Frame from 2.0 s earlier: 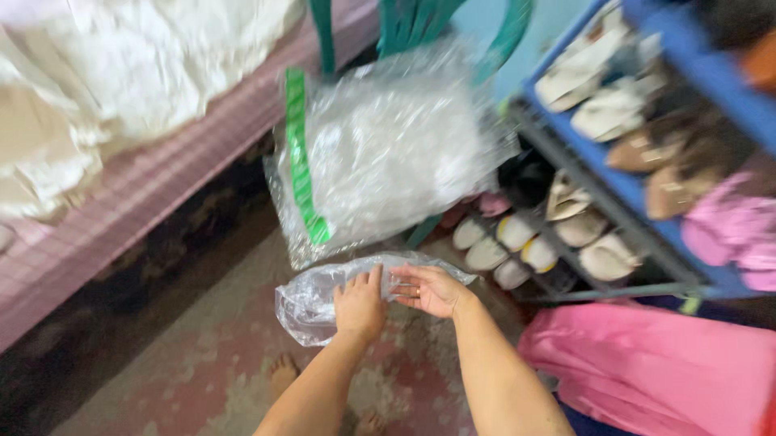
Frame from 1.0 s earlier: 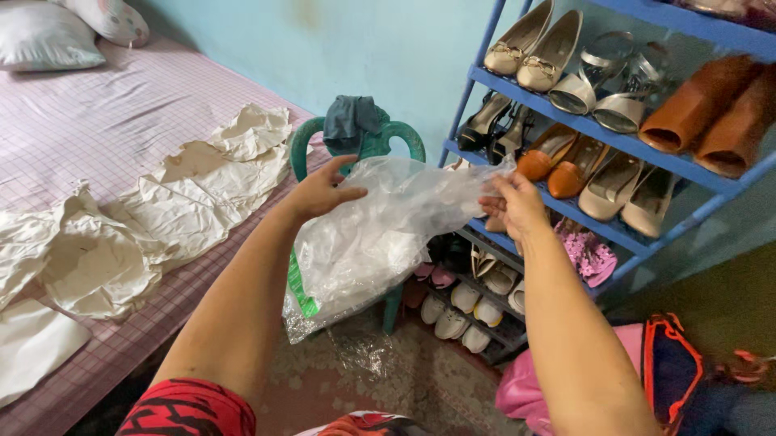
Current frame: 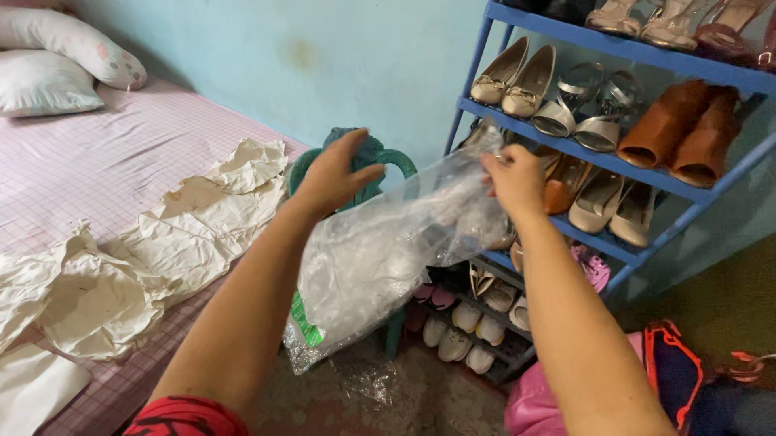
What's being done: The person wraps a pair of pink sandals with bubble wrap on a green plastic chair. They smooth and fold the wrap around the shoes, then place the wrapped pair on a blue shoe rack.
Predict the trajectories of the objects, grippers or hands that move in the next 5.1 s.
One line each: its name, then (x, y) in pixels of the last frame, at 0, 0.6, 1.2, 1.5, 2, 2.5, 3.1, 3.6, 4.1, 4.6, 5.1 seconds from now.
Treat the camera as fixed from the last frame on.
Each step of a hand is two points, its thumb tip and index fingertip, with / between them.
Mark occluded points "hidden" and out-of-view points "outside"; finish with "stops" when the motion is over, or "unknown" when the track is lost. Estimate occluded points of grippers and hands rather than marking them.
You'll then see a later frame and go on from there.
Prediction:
large translucent plastic bag: (406, 230) (403, 221) (395, 210) (409, 206) (431, 221) (423, 212) (396, 206) (361, 231) (351, 233) (348, 250) (356, 275)
left hand: (377, 170)/(361, 131) (392, 124)/(393, 118) (366, 121)/(364, 116) (348, 128)/(322, 110) (407, 132)/(408, 132) (351, 112)/(348, 109) (259, 129)/(256, 130) (227, 206)/(225, 207) (264, 233)/(243, 233) (358, 265)/(343, 241) (361, 286)/(352, 261)
right hand: (483, 156)/(491, 160) (502, 168)/(496, 168) (493, 181)/(491, 177) (511, 161)/(508, 159) (488, 174)/(491, 167) (524, 216)/(522, 212) (538, 218)/(514, 198) (480, 189)/(477, 187) (419, 189)/(425, 186) (366, 246)/(378, 219) (372, 271)/(386, 244)

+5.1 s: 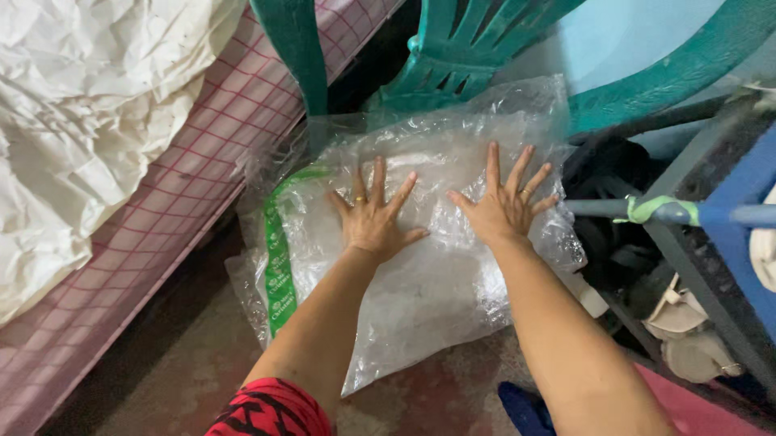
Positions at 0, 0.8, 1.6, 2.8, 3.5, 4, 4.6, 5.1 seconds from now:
left hand: (426, 239)/(414, 175) (464, 230)/(429, 178) (495, 389)/(476, 347) (511, 413)/(483, 367) unknown
right hand: (450, 198)/(495, 143) (523, 177)/(528, 153) (473, 314)/(478, 307) (559, 375)/(540, 369) unknown

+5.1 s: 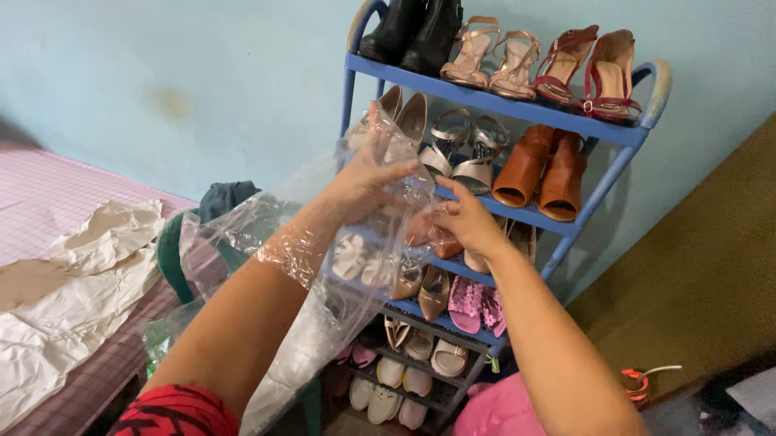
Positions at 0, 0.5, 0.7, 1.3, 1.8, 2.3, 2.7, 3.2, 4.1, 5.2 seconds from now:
thin clear plastic bag: (321, 236) (357, 234) (401, 215) (385, 243) (373, 246) (351, 257) (326, 259) (251, 252) (217, 312) (217, 312)
left hand: (412, 165)/(368, 105) (371, 192)/(377, 174) (341, 245)/(358, 248) (345, 196)/(361, 161) (384, 192)/(396, 132) (329, 133)/(330, 137) (255, 158)/(254, 162) (145, 211)/(143, 204) (248, 295)/(251, 282) (434, 179)/(436, 175)
right hand: (430, 216)/(436, 183) (467, 170)/(468, 180) (493, 158)/(493, 165) (407, 195)/(407, 187) (420, 179)/(422, 171) (392, 196)/(390, 200) (422, 222)/(422, 219) (330, 193)/(332, 188) (354, 213)/(356, 206) (434, 163)/(438, 162)

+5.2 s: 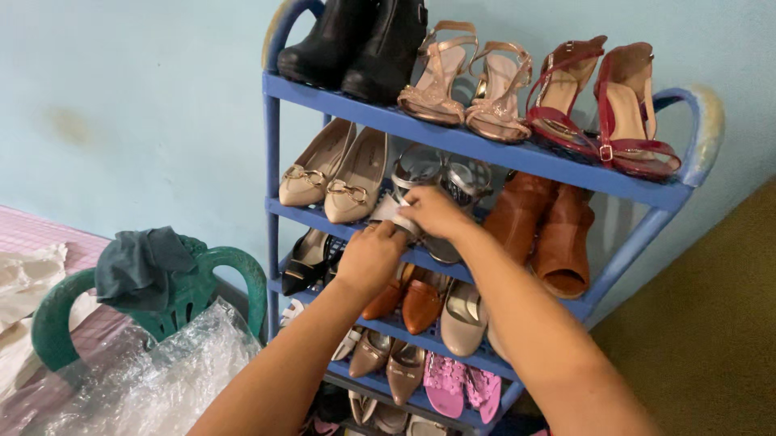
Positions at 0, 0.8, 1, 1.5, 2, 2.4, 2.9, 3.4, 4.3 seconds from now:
silver strappy sandal: (404, 200) (380, 202) (377, 221) stops
silver strappy sandal: (458, 194) (434, 229) (434, 238) stops
rose-gold strappy sandal: (436, 82) (436, 82) (436, 82) (431, 98) (419, 109) (423, 106) (423, 115) (415, 105) (411, 114)
left hand: (397, 248)/(399, 242) (399, 254)/(395, 246) (414, 190)/(404, 181) (440, 139)/(422, 114) (417, 70)/(404, 52) (424, 63)/(432, 41) (418, 55)/(414, 39) (419, 49)/(410, 46) (427, 52)/(426, 59)
right hand: (401, 211)/(407, 207) (416, 227)/(422, 211) (448, 123)/(455, 125) (436, 55)/(439, 67) (455, 62)/(452, 71) (433, 53)/(435, 61) (445, 54)/(446, 66) (454, 64)/(449, 63) (432, 74)/(431, 64)

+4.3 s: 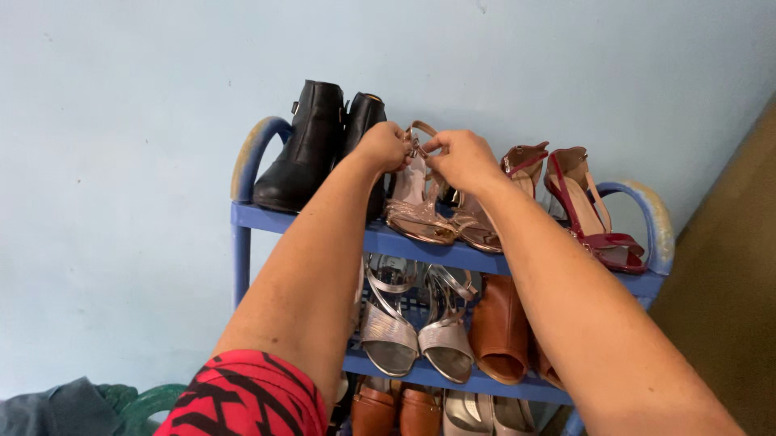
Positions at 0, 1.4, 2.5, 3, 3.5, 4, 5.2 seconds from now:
rose-gold strappy sandal: (417, 200) (430, 172) stops
rose-gold strappy sandal: (477, 218) (477, 218) (488, 195) (489, 193) (491, 197) (484, 199) (476, 200)
left hand: (412, 141)/(411, 147) (460, 122)/(463, 113) (473, 153)/(469, 154) (483, 146)/(477, 156) (484, 148)/(472, 147) (475, 148)/(468, 155) (497, 138)/(463, 151)
right hand: (428, 162)/(425, 152) (491, 145)/(489, 144) (493, 161)/(486, 154) (496, 158)/(496, 150) (498, 158)/(499, 153) (493, 158)/(496, 153) (486, 157)/(488, 151)

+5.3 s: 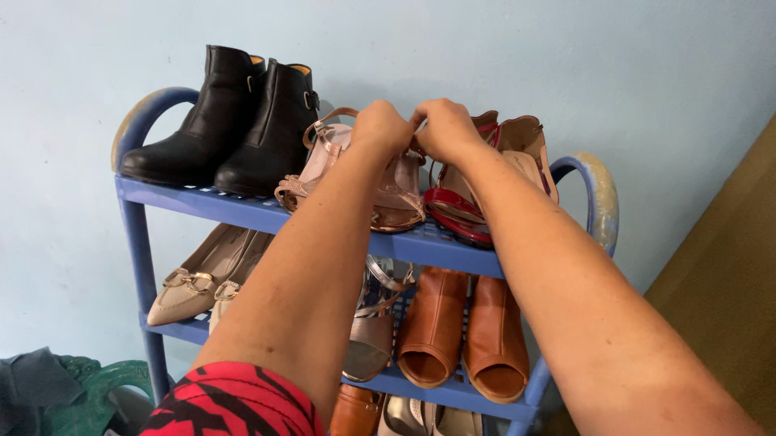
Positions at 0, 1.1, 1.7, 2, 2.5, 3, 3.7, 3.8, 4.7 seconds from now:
silver strappy sandal: (308, 314) (308, 314) (308, 314) (308, 314) (308, 314) (308, 314) (308, 314) (308, 314) (331, 284)
silver strappy sandal: (373, 329) (373, 329) (373, 329) (373, 329) (373, 329) (373, 329) (373, 329) (373, 329) (381, 294)
rose-gold strappy sandal: (399, 190) (401, 162) stops
red high-heeled sandal: (457, 200) (462, 187) (462, 166) stops
red high-heeled sandal: (526, 155) (533, 196) (525, 181) (521, 176) (533, 180) stops
brown peep-toe bootie: (432, 327) (432, 327) (432, 327) (432, 327) (428, 285) (437, 278) (441, 294) (438, 301) (444, 292)
brown peep-toe bootie: (496, 340) (496, 340) (496, 340) (496, 340) (479, 295) (488, 283) (493, 307) (489, 314) (498, 326)
left hand: (424, 120)/(394, 136) (458, 175)/(450, 159) (471, 209)/(459, 182) (452, 199)/(456, 163) (400, 331)/(404, 325) (440, 355)/(431, 310) (436, 388)/(438, 346) (424, 382)/(421, 357) (313, 308)/(316, 296)
right hand: (413, 141)/(416, 132) (513, 177)/(519, 187) (515, 205)/(519, 212) (514, 192)/(522, 185) (475, 327)/(487, 326) (487, 323)/(473, 278) (487, 367)/(481, 313) (478, 371)/(476, 315) (404, 318)/(397, 285)

